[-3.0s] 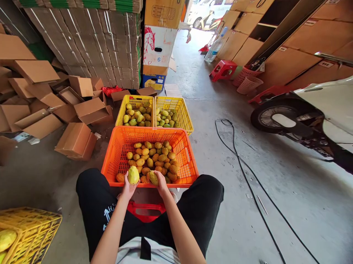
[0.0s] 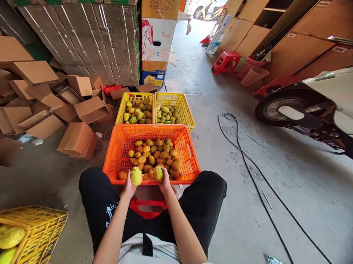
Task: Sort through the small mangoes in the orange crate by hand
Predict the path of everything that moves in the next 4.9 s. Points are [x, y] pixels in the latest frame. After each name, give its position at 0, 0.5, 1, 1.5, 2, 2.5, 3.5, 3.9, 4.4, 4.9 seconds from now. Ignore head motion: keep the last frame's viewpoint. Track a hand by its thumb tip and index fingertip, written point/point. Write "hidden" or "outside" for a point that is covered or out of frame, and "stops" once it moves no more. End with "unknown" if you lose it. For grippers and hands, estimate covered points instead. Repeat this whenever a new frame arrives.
greenish-yellow mango: [158, 174] [158, 174] [156, 176] [155, 177] [155, 176] [156, 174] [158, 175] [156, 175] [172, 110] hidden
left hand: [131, 168]/[138, 167] [133, 169]/[137, 169] [137, 171]/[138, 169] [132, 169]/[136, 168] [133, 169]/[137, 169] [129, 168]/[135, 166] stops
right hand: [160, 166]/[158, 168] [161, 165]/[157, 169] [156, 167]/[156, 170] [153, 168]/[154, 169] [155, 167]/[156, 170] [158, 166]/[156, 169] [161, 166]/[157, 169] [157, 167]/[156, 171] [179, 110]/[175, 111] [157, 175]/[157, 177]

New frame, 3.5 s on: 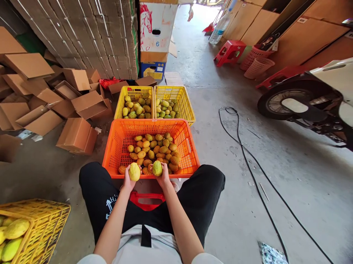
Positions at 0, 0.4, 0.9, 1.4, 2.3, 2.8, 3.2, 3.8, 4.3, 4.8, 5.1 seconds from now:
greenish-yellow mango: [157, 169] [155, 169] [172, 103] hidden hidden hidden hidden hidden hidden hidden hidden
left hand: [130, 164]/[136, 164] [129, 166]/[135, 162] [129, 166]/[136, 162] [130, 165]/[135, 162] [141, 156]/[139, 158] [143, 173]/[139, 174] [141, 176]/[142, 178] [142, 176]/[143, 178] [141, 176]/[142, 178] [141, 169]/[142, 167] [145, 162]/[148, 163]
right hand: [160, 160]/[156, 164] [156, 161]/[155, 165] [179, 103]/[174, 104] [157, 169]/[156, 171] [157, 168]/[157, 172] [153, 157]/[152, 152] [148, 147]/[145, 145] [152, 158]/[149, 158] [151, 159]/[148, 157] unknown

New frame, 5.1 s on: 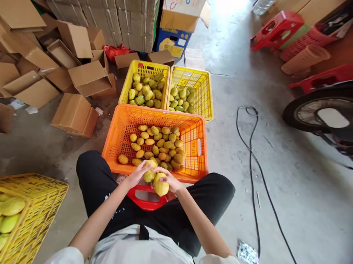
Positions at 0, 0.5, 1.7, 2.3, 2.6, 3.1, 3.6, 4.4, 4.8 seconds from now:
yellow mango: [149, 172] [137, 169] [137, 167] [138, 166] [138, 167] [138, 165] [138, 167] [138, 166] [139, 169]
yellow mango: [161, 184] [165, 175] [163, 172] [165, 170] [162, 171] [163, 173] [161, 172] stops
left hand: [149, 163]/[152, 162] [137, 161]/[138, 161] [134, 161]/[139, 160] [136, 163]/[139, 158] [139, 164]/[140, 159] [134, 162]/[139, 158] [138, 163]/[138, 159] [135, 162]/[137, 159] [140, 165]/[140, 163]
right hand: [159, 180]/[152, 171] [169, 172]/[167, 167] [164, 169]/[161, 166] [164, 167]/[162, 164] [165, 167]/[160, 164] [163, 170]/[160, 166] [165, 167]/[159, 166] [166, 166]/[162, 162] [165, 166]/[160, 163]

